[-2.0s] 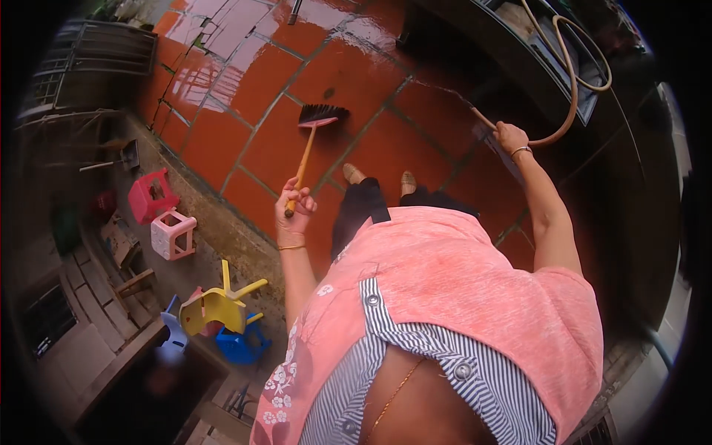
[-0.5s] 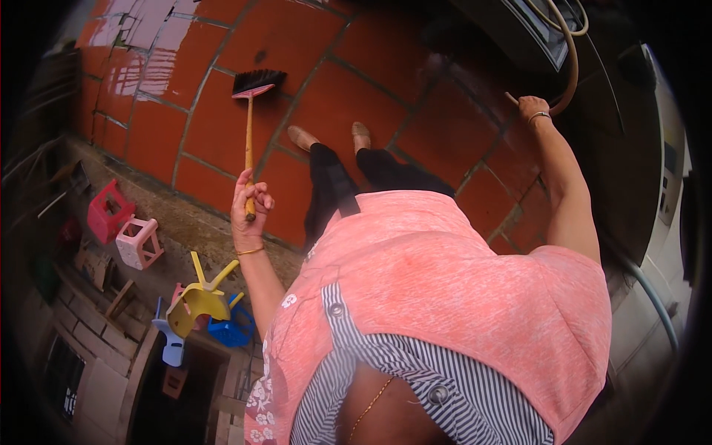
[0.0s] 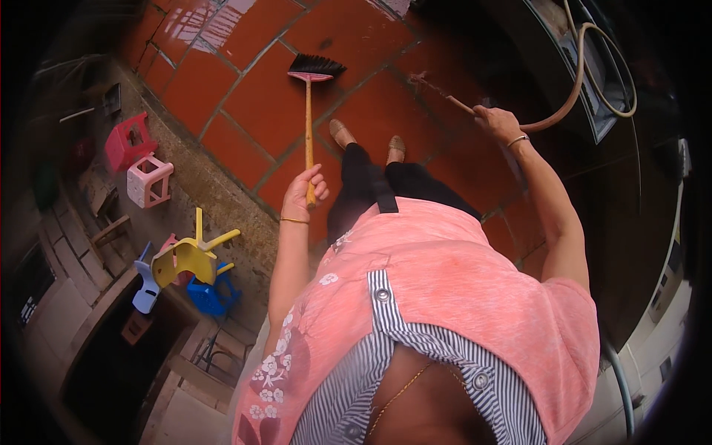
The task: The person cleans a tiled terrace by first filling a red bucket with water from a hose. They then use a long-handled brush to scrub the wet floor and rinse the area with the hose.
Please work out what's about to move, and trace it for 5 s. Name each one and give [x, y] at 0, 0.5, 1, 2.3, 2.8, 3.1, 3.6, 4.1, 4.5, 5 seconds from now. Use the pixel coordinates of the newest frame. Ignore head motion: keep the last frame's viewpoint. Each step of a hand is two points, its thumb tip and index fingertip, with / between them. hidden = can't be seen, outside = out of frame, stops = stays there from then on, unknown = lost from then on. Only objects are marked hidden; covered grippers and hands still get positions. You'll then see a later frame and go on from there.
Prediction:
left hand: [317, 165]/[318, 167] [322, 200]/[319, 193] [326, 209]/[322, 207] [341, 226]/[334, 219] [371, 220]/[365, 215] [376, 205]/[376, 203] [377, 206]/[376, 206] [377, 202]/[375, 202] [369, 200]/[372, 201] [368, 207]/[371, 207]
right hand: [478, 118]/[478, 113] [446, 97]/[450, 93] [415, 69]/[415, 63] [378, 63]/[386, 63] [358, 63]/[375, 62] [355, 51]/[371, 54] [353, 45]/[363, 53] [350, 42]/[358, 50] [350, 45]/[359, 55] [351, 64]/[363, 72]

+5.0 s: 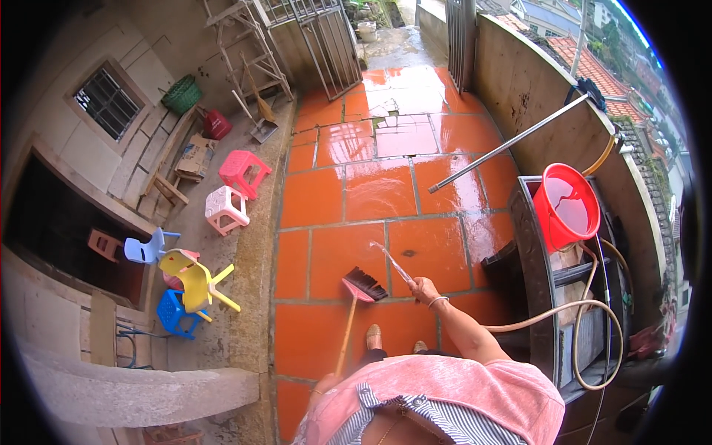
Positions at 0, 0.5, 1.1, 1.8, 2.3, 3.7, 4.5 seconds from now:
right hand: [409, 281]/[413, 291] [413, 283]/[416, 291] [422, 298]/[424, 306] [443, 300]/[443, 310] [449, 323]/[451, 330] [480, 284]/[479, 294] [475, 273]/[476, 283]

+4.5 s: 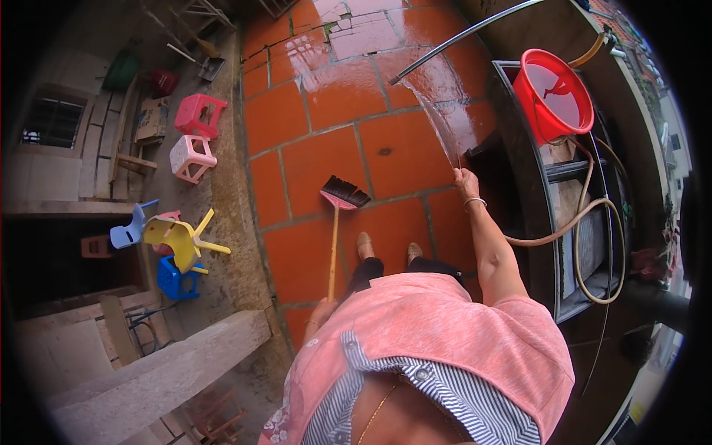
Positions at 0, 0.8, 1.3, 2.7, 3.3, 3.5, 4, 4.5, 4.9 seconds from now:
left hand: [338, 303]/[339, 304] [340, 303]/[341, 303] [341, 304]/[342, 302] [343, 296]/[344, 296] [342, 295]/[340, 295] [341, 294]/[337, 295] [342, 289]/[340, 288] [338, 272]/[342, 275] [348, 274]/[349, 278]
right hand: [456, 168]/[459, 179] [470, 136]/[468, 147] [469, 137]/[468, 149] [474, 130]/[472, 139] [472, 124]/[469, 133] [467, 114]/[465, 124] [449, 114]/[452, 127] [443, 127]/[448, 139] [450, 120]/[457, 134]

